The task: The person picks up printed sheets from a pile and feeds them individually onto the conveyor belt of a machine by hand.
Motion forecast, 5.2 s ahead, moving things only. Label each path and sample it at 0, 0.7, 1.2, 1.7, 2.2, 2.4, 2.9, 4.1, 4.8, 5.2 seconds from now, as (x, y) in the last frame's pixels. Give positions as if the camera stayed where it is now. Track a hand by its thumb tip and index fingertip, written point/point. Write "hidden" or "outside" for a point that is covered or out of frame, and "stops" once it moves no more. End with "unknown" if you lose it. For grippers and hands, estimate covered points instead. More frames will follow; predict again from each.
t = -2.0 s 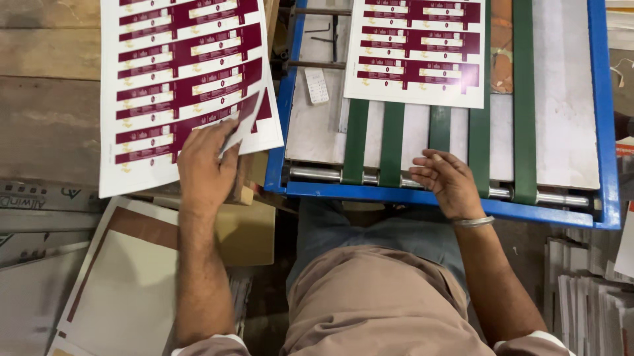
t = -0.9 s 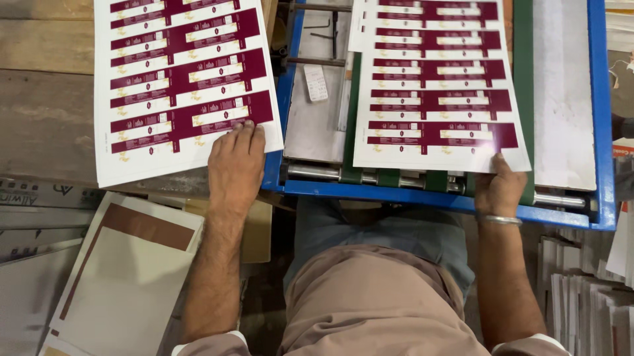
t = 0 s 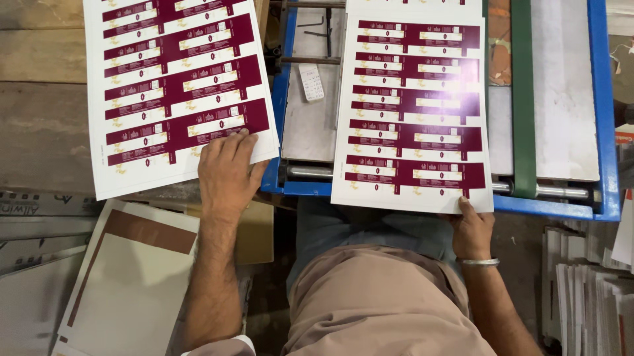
maroon and white printed sheet: (415, 103) (413, 71) (421, 29) (421, 29) (421, 29) (421, 29) (421, 29) (421, 29) (421, 29) hidden
maroon and white printed sheet: (178, 73) (178, 73) (178, 73) (178, 73) (178, 73) (178, 73) (181, 56) (431, 66) (413, 75) (408, 57)
left hand: (267, 159)/(253, 135) (265, 158)/(253, 136) (263, 162)/(250, 138) (240, 172)/(230, 147) (242, 175)/(230, 149) (238, 173)/(222, 148) (233, 153)/(237, 121) (258, 151)/(255, 127) (271, 150)/(255, 128) (271, 151)/(254, 129)
right hand: (462, 197)/(462, 187) (465, 163)/(457, 157) (465, 154)/(457, 157) (449, 153)/(439, 153) (440, 159)/(428, 158) (437, 161)/(426, 159) (419, 154)/(406, 149) (495, 149)/(497, 139) (471, 175)/(468, 168) (471, 152)/(464, 146)

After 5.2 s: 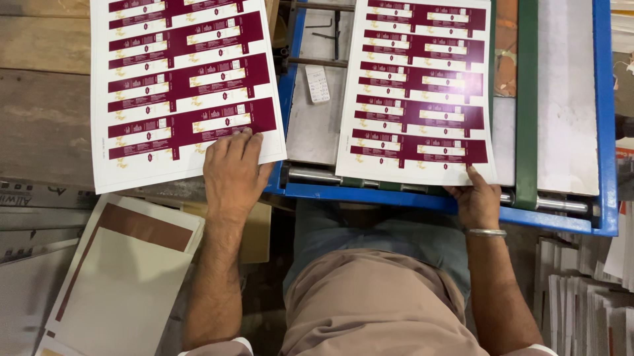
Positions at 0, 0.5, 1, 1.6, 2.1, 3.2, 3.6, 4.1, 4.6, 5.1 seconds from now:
maroon and white printed sheet: (421, 79) (419, 43) (419, 43) (419, 43) (419, 43) (419, 43) (419, 43) hidden hidden hidden
maroon and white printed sheet: (184, 69) (184, 69) (184, 69) (186, 74) (266, 73) (433, 89) (424, 109) (423, 89) (419, 66) (429, 25)
left hand: (273, 158)/(257, 136) (270, 158)/(257, 136) (270, 155)/(254, 136) (263, 164)/(254, 137) (353, 177)/(356, 147) (270, 154)/(257, 132) (266, 146)/(257, 129) (272, 154)/(258, 133) stops
right hand: (472, 167)/(466, 160) (470, 164)/(461, 165) (470, 158)/(458, 157) (448, 161)/(435, 158) (376, 157)/(362, 145) (486, 180)/(493, 166) (470, 208)/(473, 198) (467, 183)/(469, 172) (471, 176)/(462, 179) (465, 152)/(452, 156)

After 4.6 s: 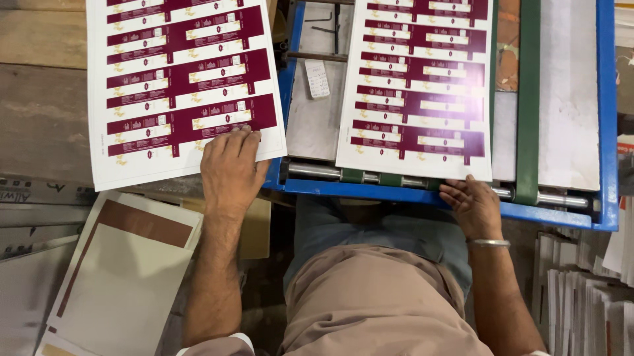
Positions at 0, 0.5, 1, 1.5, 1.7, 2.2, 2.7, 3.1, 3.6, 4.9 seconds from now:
maroon and white printed sheet: (421, 68) (432, 28) (432, 28) (432, 28) (432, 28) (432, 28) (432, 28) (432, 28) (432, 28) hidden
maroon and white printed sheet: (183, 67) (183, 67) (183, 67) (183, 67) (178, 75) (204, 78) (342, 76) (445, 72) (424, 106) (432, 41)
left hand: (269, 152)/(257, 135) (269, 154)/(256, 135) (265, 156)/(250, 133) (262, 160)/(250, 137) (246, 162)/(242, 134) (280, 150)/(282, 123) (315, 162)/(299, 132) (264, 149)/(259, 125) (272, 155)/(261, 130) (274, 155)/(254, 129)
right hand: (471, 176)/(462, 178) (465, 151)/(452, 155) (468, 161)/(453, 160) (458, 162)/(444, 161) (459, 161)/(444, 160) (410, 162)/(395, 153) (455, 141)/(452, 128) (503, 159)/(512, 150) (477, 201)/(480, 192) (469, 159)/(459, 161)

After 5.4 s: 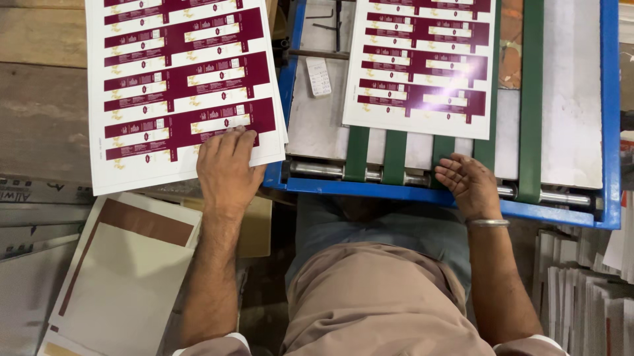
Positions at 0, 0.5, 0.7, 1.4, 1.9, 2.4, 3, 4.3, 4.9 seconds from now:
maroon and white printed sheet: (181, 69) (182, 68) (189, 67) (385, 62) (434, 80) (421, 108) (421, 94) (441, 12) (441, 12)
left hand: (267, 153)/(251, 133) (245, 153)/(240, 125) (260, 143)/(259, 116) (280, 154)/(262, 121) (260, 154)/(257, 129) (262, 144)/(255, 123) (268, 153)/(258, 128) (262, 153)/(250, 131) (259, 155)/(248, 133)
right hand: (467, 157)/(454, 155) (452, 159)/(438, 157) (420, 162)/(405, 155) (487, 146)/(488, 132) (495, 168)/(501, 158) (474, 208)/(476, 197) (477, 188)/(478, 177) (472, 151)/(458, 152) (462, 164)/(448, 162)

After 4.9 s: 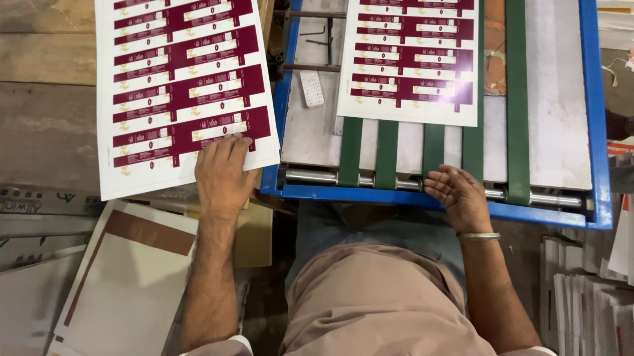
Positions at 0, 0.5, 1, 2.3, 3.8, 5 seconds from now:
maroon and white printed sheet: (185, 77) (182, 74) (283, 78) (426, 113) (410, 37) (410, 37)
maroon and white printed sheet: hidden hidden (174, 76) (174, 76) (174, 76) (190, 86)
left hand: (258, 162)/(247, 140) (251, 155)/(246, 131) (363, 196)/(358, 162) (269, 157)/(253, 134) (268, 163)/(248, 139) (255, 160)/(252, 132)
right hand: (454, 169)/(440, 168) (418, 166)/(405, 161) (390, 157)/(382, 144) (466, 216)/(468, 207) (464, 162)/(452, 163) (389, 171)/(374, 161)

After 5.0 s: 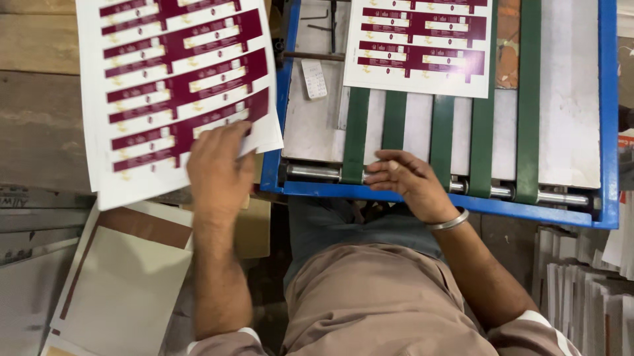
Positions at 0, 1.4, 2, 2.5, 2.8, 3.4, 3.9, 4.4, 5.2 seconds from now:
maroon and white printed sheet: (180, 77) (429, 88) (429, 87) (428, 56) (414, 20) stops
maroon and white printed sheet: hidden (176, 70) (176, 70) (176, 70) (176, 70) (176, 70) (176, 70) (215, 72) (442, 56)
left hand: (252, 154)/(248, 125) (263, 150)/(253, 125) (260, 150)/(252, 128) (261, 150)/(251, 130) (261, 153)/(251, 130) (260, 153)/(245, 128) (257, 158)/(245, 133) (294, 154)/(294, 123) (258, 145)/(257, 122)
right hand: (391, 163)/(376, 153) (487, 185)/(491, 177) (470, 192)/(469, 183) (477, 165)/(469, 160) (475, 167)/(466, 171) (467, 153)/(453, 152) (460, 162)/(447, 160) (400, 158)/(383, 148) (499, 139)/(510, 126)

